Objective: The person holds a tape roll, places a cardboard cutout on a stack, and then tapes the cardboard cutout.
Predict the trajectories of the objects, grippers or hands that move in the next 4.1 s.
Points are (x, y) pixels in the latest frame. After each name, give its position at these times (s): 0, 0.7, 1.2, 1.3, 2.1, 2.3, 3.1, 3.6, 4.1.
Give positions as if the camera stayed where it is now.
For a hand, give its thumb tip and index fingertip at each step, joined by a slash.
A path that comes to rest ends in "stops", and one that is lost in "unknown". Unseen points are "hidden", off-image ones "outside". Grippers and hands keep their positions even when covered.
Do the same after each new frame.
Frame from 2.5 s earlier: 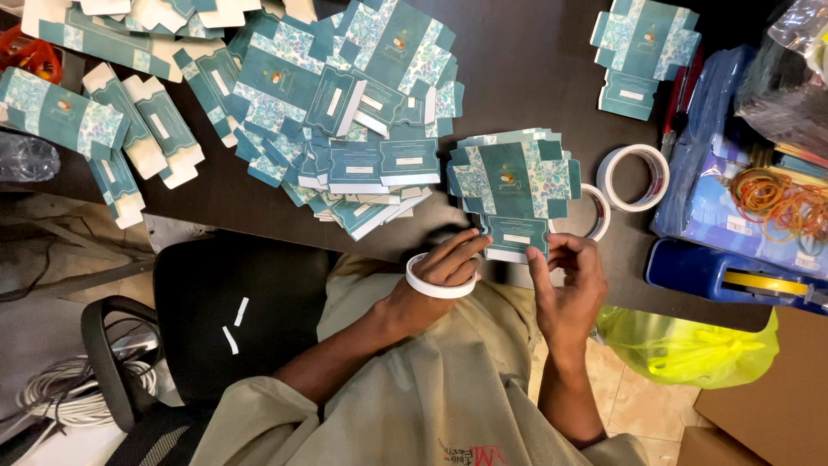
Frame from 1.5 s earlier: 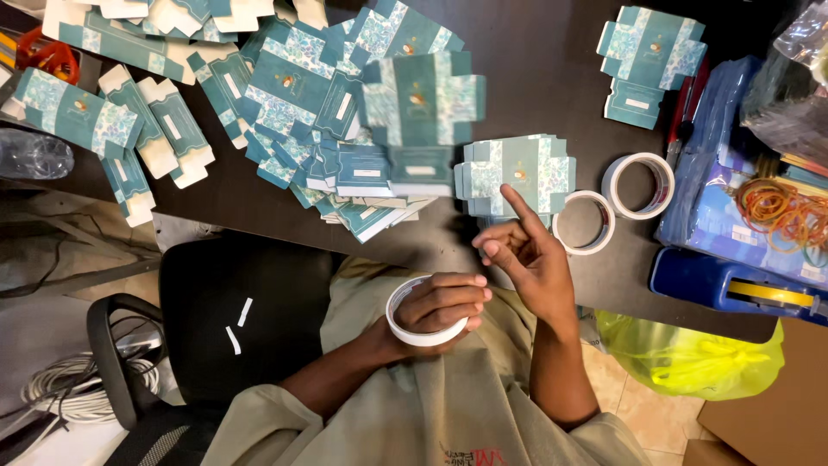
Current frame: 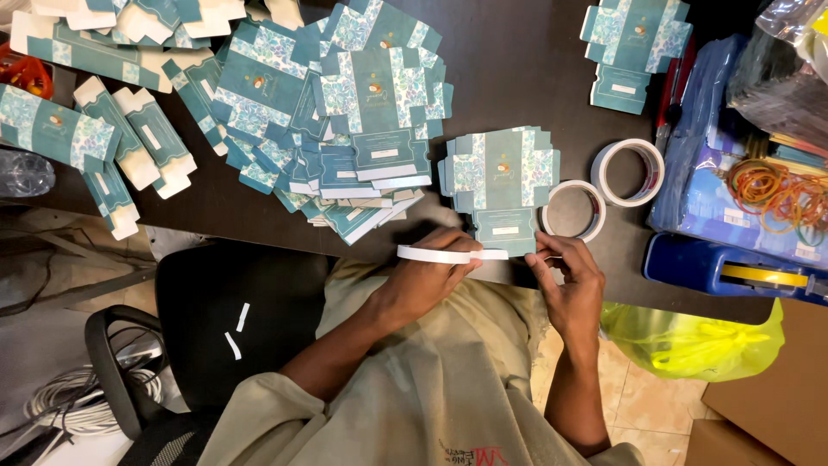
white tape roll: (433, 255) (459, 247) (477, 254) (478, 254) (477, 256) (478, 257) (430, 250) (430, 252) (427, 259)
left hand: (478, 259)/(475, 252) (501, 247)/(498, 240) (510, 247)/(507, 249) (509, 246)/(506, 250) (504, 249)/(505, 251) (504, 248)/(504, 251) (472, 244)/(490, 228) stops
right hand: (530, 255)/(543, 231) (542, 251)/(541, 233) (546, 249)/(538, 235) (546, 249)/(538, 235) (548, 245)/(539, 237) (537, 239)/(539, 233) (534, 242)/(539, 236) (534, 242)/(538, 237) (482, 243)/(496, 215)

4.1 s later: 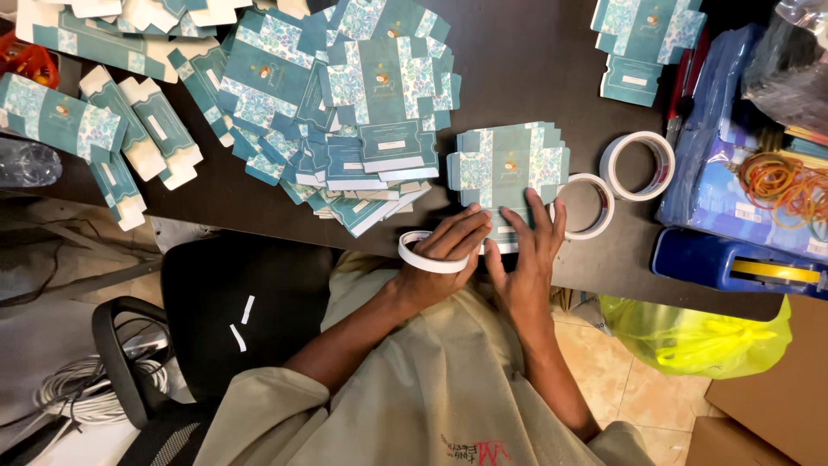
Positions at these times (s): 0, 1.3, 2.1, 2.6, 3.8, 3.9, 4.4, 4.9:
white tape roll: (433, 252) (429, 252) (430, 252) (433, 253) (410, 250) (373, 242) (296, 206) (405, 216)
teal floral cardboard cutout: (511, 179) (511, 179) (508, 181) (512, 189) (514, 207) (475, 172) (383, 114) (382, 108)
left hand: (479, 240)/(493, 225) (491, 261)/(487, 217) (491, 258)/(487, 232) (488, 261)/(489, 240) (482, 252)/(470, 247) (444, 225)/(433, 228) (353, 158)/(352, 167) (455, 218)/(443, 166)
right hand: (489, 237)/(503, 209) (528, 241)/(535, 210) (560, 241)/(552, 235) (558, 243)/(547, 234) (526, 259)/(526, 253) (534, 259)/(524, 246) (520, 249)/(532, 233) (524, 247)/(533, 229)

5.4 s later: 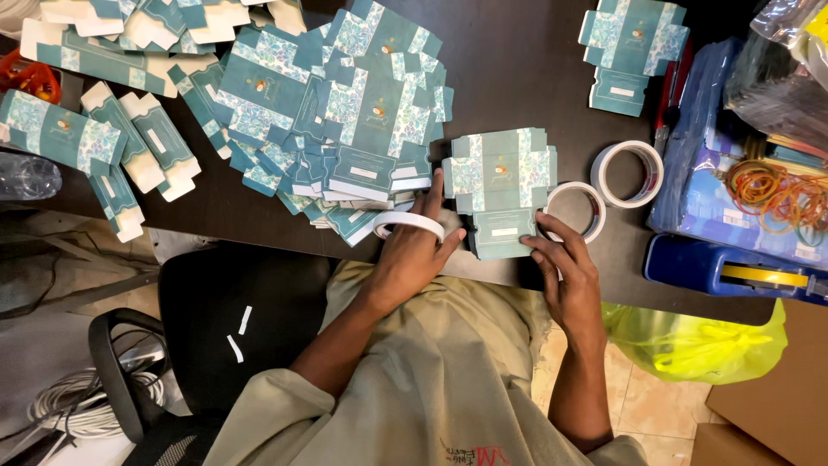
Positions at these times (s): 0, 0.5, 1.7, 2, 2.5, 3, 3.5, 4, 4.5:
white tape roll: (409, 227) (422, 217) (429, 266) (427, 262) (426, 260) (427, 259) (427, 255) (420, 270) (439, 274)
left hand: (464, 231)/(438, 164) (471, 225)/(449, 160) (482, 262)/(479, 231) (480, 257)/(479, 226) (479, 259)/(477, 225) (477, 256)/(473, 223) (481, 256)/(474, 229) (444, 271)/(470, 246) (499, 275)/(513, 265)
right hand: (534, 251)/(523, 239) (511, 255)/(534, 227) (517, 258)/(538, 226) (522, 259)/(538, 227) (519, 261)/(538, 231) (522, 260)/(535, 234) (523, 258)/(537, 230) (570, 262)/(569, 257) (507, 278)/(511, 276)

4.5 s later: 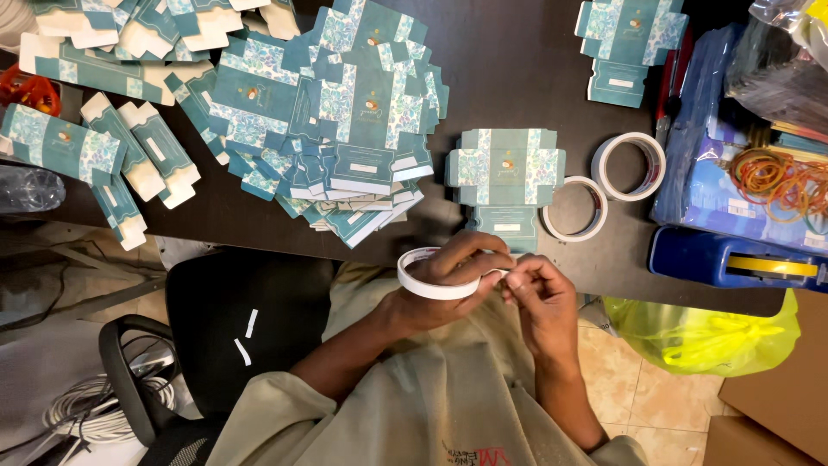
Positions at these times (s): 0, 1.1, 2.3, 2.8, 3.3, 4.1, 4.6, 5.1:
white tape roll: (437, 273) (463, 259) (460, 261) (457, 259) (423, 247) (423, 248) (422, 251) (425, 276)
left hand: (498, 273)/(512, 262) (516, 250)/(512, 243) (512, 249)/(505, 244) (520, 260)/(507, 240) (473, 236)/(492, 222) (469, 233)/(493, 221) (474, 235)/(492, 222) (470, 279)/(476, 269)
right hand: (508, 275)/(512, 272) (551, 246)/(538, 231) (537, 242)/(535, 232) (533, 239)/(537, 233) (533, 239)/(537, 234) (532, 238)/(541, 230) (482, 236)/(494, 213) (478, 236)/(494, 215)

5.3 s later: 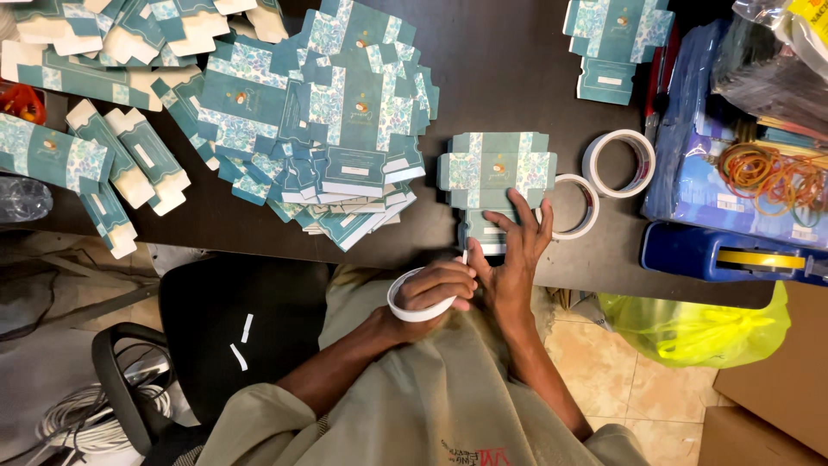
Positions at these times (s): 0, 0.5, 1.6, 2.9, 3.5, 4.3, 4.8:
white tape roll: (422, 294) (402, 263) (296, 227) (453, 263) (454, 255) (456, 265) (458, 264)
teal floral cardboard cutout: (497, 181) (497, 181) (347, 72) (303, 103) stops
left hand: (475, 305)/(474, 297) (453, 257)/(459, 240) (305, 235)/(338, 196) (520, 254)/(515, 245) (502, 247)/(501, 239) (504, 247)/(499, 244) (505, 244)/(499, 246)
right hand: (470, 236)/(486, 215) (482, 248)/(490, 214) (567, 251)/(552, 214) (545, 258)/(555, 247) (522, 252)/(533, 231) (530, 252)/(529, 230) (531, 251)/(529, 231)

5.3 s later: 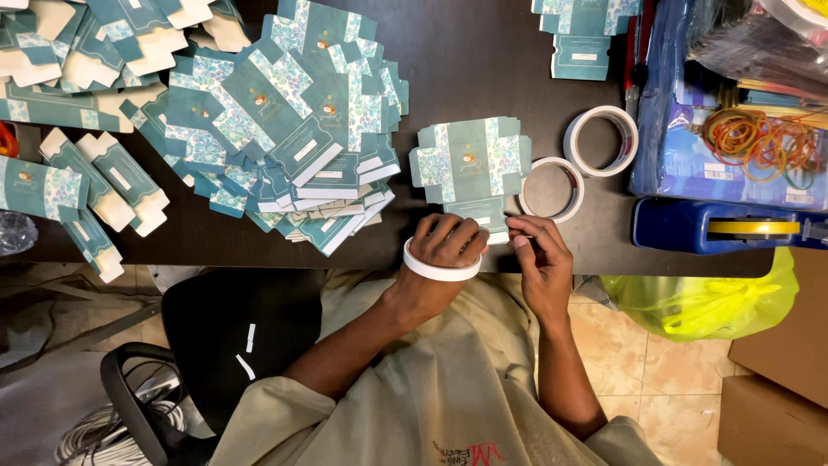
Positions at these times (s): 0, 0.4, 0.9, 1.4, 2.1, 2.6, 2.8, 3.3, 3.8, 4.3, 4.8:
white tape roll: (442, 260) (432, 260) (391, 256) (390, 255) (393, 259) (394, 277) (428, 357) (386, 280) (398, 240) (204, 210) (394, 285)
teal floral cardboard cutout: (470, 172) (470, 172) (470, 172) (470, 172) (470, 172) (470, 172) (470, 172) (469, 175) (435, 201) (271, 114) (251, 126)
left hand: (486, 237)/(480, 242) (492, 258)/(481, 237) (437, 238)/(456, 220) (437, 239)/(456, 222) (441, 239)/(456, 220) (441, 275)/(444, 262) (485, 382)/(484, 362) (435, 272)/(439, 268) (449, 235)/(446, 260) (268, 172)/(267, 186) (450, 277)/(461, 264)
right hand: (519, 233)/(509, 220) (507, 229)/(510, 222) (509, 227)/(512, 222) (509, 228)/(512, 223) (474, 234)/(497, 208) (448, 237)/(461, 208) (448, 235)/(457, 209) (465, 257)/(471, 212) (474, 267)/(471, 248) (493, 252)/(486, 244) (459, 259)/(445, 244)

